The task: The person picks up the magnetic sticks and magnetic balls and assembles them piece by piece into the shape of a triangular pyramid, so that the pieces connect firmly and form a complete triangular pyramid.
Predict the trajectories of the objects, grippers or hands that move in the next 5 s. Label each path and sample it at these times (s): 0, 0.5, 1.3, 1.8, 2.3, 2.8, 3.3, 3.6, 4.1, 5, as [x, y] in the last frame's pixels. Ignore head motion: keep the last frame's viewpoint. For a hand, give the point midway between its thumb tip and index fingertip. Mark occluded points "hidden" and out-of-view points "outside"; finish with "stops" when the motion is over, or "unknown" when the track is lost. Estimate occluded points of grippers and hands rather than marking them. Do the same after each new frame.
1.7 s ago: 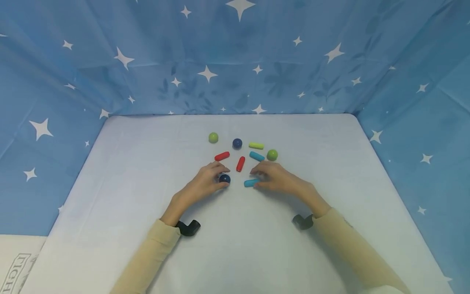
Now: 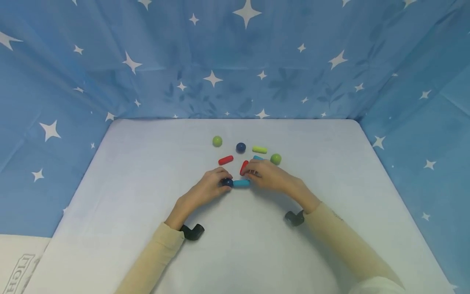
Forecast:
green magnetic ball: [275, 158] [276, 159] [278, 160] [276, 172] [259, 184] [255, 185] [253, 192] [253, 193] [245, 201] [243, 200]
left hand: [235, 185] [235, 186] [236, 185] [236, 186] [236, 183] [235, 182] [235, 181] [235, 179] [234, 178] [235, 175]
right hand: [248, 176] [258, 166] [278, 161] [277, 176] [260, 186] [255, 188] [254, 194] [253, 195] [248, 206] [250, 179]

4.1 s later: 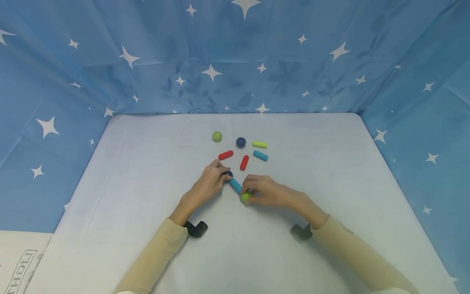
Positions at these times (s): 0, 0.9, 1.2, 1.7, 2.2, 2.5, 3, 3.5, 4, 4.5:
dark blue magnetic ball: [228, 176] [229, 171] [230, 168] stops
left hand: [234, 174] [235, 170] [235, 166] stops
right hand: [248, 202] [250, 174] [250, 166] [249, 166] [245, 165] [244, 165] [251, 161] [256, 156] [254, 147] [245, 143]

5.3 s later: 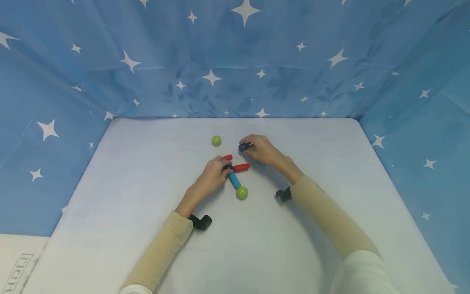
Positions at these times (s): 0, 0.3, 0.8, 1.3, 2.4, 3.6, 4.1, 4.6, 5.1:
light blue magnetic stick: [235, 180] [235, 180] [235, 180] [235, 180] [235, 183] [244, 181] stops
green magnetic ball: [242, 193] [242, 193] [242, 193] [242, 193] [243, 195] [256, 186] [259, 186] stops
dark blue magnetic ball: [243, 147] [247, 149] [251, 156] [253, 161] [254, 166] [246, 157] [248, 157] [249, 157] [252, 160]
light blue magnetic stick: [260, 160] [260, 160] [260, 160] [260, 160] [261, 159] [261, 162] [256, 164] [256, 167] [256, 171]
left hand: [236, 168] [235, 168] [235, 168] [235, 168] [233, 171] [236, 176] stops
right hand: [246, 148] [249, 150] [255, 158] [256, 163] [262, 159] [262, 163] [258, 163] [259, 166] [260, 172]

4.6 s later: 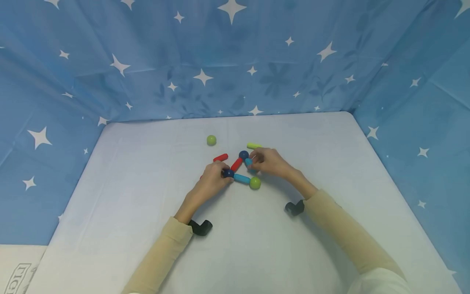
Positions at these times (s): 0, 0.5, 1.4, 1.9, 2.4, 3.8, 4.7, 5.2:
green magnetic ball: [255, 183] [256, 181] [254, 173] stops
red magnetic stick: hidden [202, 177] [207, 174] [209, 172] [212, 166] [240, 149] stops
left hand: [235, 176] [234, 176] [230, 168] [213, 175] [218, 168] [244, 151] [228, 156] [228, 160]

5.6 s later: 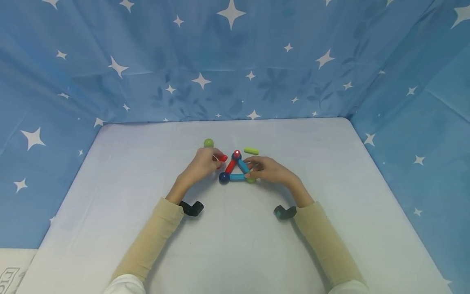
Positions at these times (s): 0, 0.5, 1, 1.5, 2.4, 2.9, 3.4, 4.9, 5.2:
red magnetic stick: [222, 158] [228, 164] [228, 168] [228, 168] [228, 169] [228, 169] [228, 168] [225, 161] [225, 161]
yellow-green magnetic stick: [251, 150] [251, 150] [251, 150] [251, 150] [250, 150] [250, 151] [251, 150] [240, 159] [240, 159]
left hand: [227, 162] [232, 165] [232, 168] [233, 170] [233, 172] [233, 172] [232, 171] [228, 165] [229, 165]
right hand: [248, 170] [248, 169] [247, 170] [248, 168] [255, 149] [253, 151] [255, 151] [243, 158] [244, 157]

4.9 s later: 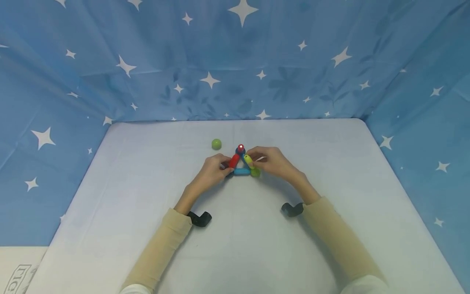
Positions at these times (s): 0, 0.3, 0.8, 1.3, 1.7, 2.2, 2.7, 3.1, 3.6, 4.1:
green magnetic ball: [216, 144] [216, 144] [216, 144] [216, 144] [217, 143] [221, 144] [235, 142] [242, 145] [243, 151] [244, 154]
left hand: [236, 167] [237, 167] [229, 154] [222, 141] [224, 142] [227, 143] [241, 142] [248, 146] [250, 153] [248, 157]
right hand: [252, 160] [253, 159] [256, 166] [258, 169] stops

